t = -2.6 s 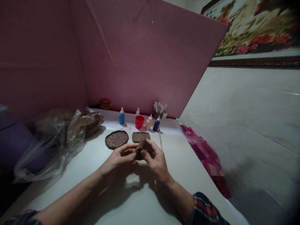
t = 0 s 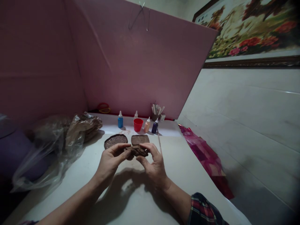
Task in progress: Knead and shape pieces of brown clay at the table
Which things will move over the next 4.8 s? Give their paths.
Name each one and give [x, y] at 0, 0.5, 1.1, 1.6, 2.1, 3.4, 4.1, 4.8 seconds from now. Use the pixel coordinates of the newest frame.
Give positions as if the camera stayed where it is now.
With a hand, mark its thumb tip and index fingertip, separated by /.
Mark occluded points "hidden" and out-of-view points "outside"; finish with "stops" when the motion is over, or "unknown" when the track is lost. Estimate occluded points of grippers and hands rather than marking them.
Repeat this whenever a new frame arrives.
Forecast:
lump of brown clay: [137, 151] [136, 152] [137, 156] [136, 159] [137, 154] [138, 159] [136, 159] [135, 157]
left hand: [131, 151]/[131, 146] [133, 154]/[132, 147] [135, 159]/[135, 150] [134, 157]/[133, 155] [129, 148]/[132, 142] [134, 159]/[136, 154] [134, 152]/[136, 146] [135, 156]/[136, 151]
right hand: [138, 157]/[140, 145] [138, 156]/[138, 146] [136, 159]/[134, 150] [134, 163]/[133, 152] [137, 156]/[137, 147] [136, 162]/[136, 155] [139, 155]/[137, 151] [136, 159]/[135, 152]

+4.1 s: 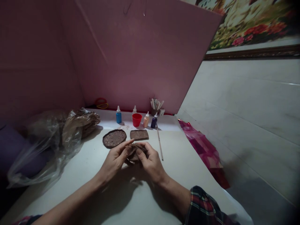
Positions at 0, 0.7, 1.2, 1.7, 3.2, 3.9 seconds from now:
left hand: [132, 147]/[135, 141] [133, 150]/[135, 145] [130, 143]/[136, 140] [136, 149]/[136, 140] [138, 154]/[140, 148] [132, 147]/[132, 144]
right hand: [137, 150]/[135, 146] [134, 153]/[133, 146] [137, 148]/[134, 143] [137, 154]/[132, 143] [142, 144]/[140, 142] [132, 156]/[136, 141]

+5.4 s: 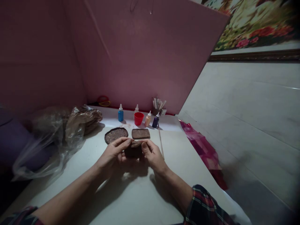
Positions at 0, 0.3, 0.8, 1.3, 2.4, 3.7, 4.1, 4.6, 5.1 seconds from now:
left hand: [131, 141]/[133, 140] [136, 147]/[136, 141] [137, 151]/[135, 143] [132, 139]/[136, 142] [134, 142]/[136, 143] [136, 147]/[136, 144] [137, 145]/[138, 142] [139, 151]/[140, 147] [133, 142]/[135, 140]
right hand: [142, 144]/[137, 142] [141, 144]/[137, 147] [137, 147]/[136, 148] [143, 142]/[139, 144] [143, 143]/[138, 145] [137, 151]/[136, 145] [136, 153]/[138, 142] [138, 147]/[137, 147] [139, 149]/[138, 138]

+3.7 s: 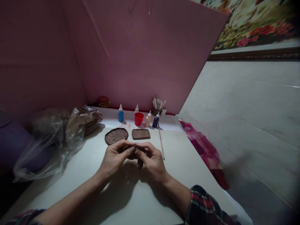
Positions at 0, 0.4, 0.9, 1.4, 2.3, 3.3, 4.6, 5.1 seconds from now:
lump of brown clay: [135, 151] [136, 149] [135, 152] [134, 149] [134, 148] [136, 149] [136, 151] [136, 143]
left hand: [136, 148]/[135, 145] [136, 146]/[138, 142] [139, 151]/[140, 148] [133, 143]/[135, 140] [138, 150]/[137, 144] [137, 149]/[136, 145] [137, 149]/[135, 148] [132, 142]/[135, 139]
right hand: [137, 152]/[136, 146] [136, 154]/[138, 143] [138, 148]/[136, 147] [139, 149]/[138, 139] [136, 151]/[138, 145] [138, 152]/[139, 145] [139, 152]/[138, 148] [143, 146]/[142, 142]

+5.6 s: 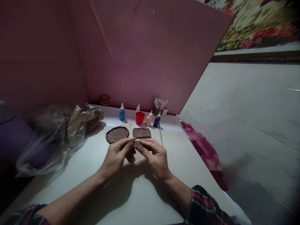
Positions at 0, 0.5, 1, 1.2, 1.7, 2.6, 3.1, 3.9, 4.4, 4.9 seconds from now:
left hand: [135, 143]/[136, 140] [130, 137]/[136, 137] [133, 139]/[137, 140] [137, 142]/[136, 142] [138, 145]/[138, 139] [137, 145]/[137, 143] [139, 149]/[137, 143] [135, 145]/[140, 145] [135, 142]/[141, 144] [139, 147]/[137, 144]
right hand: [140, 148]/[139, 141] [143, 148]/[147, 136] [142, 149]/[148, 136] [141, 150]/[147, 136] [139, 155]/[145, 138] [137, 153]/[140, 141] [144, 145]/[141, 143] [146, 146]/[143, 142] [148, 143]/[145, 141] [141, 147]/[141, 146]

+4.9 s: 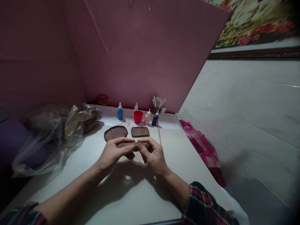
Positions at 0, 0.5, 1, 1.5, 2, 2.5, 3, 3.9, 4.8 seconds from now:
lump of brown clay: [135, 147] [136, 142] [135, 146] [134, 145] [134, 149] [134, 147] [129, 143] [140, 142] [135, 143]
left hand: [136, 145]/[135, 143] [135, 143]/[134, 136] [137, 148]/[137, 143] [135, 143]/[136, 140] [135, 146]/[135, 142] [135, 146]/[134, 144] [132, 141]/[130, 137] unknown
right hand: [138, 145]/[138, 144] [141, 144]/[141, 137] [137, 148]/[137, 142] [139, 146]/[139, 140] [134, 151]/[135, 142] [139, 146]/[140, 141] [151, 135]/[149, 134] [134, 150]/[144, 132] [137, 154]/[138, 134]

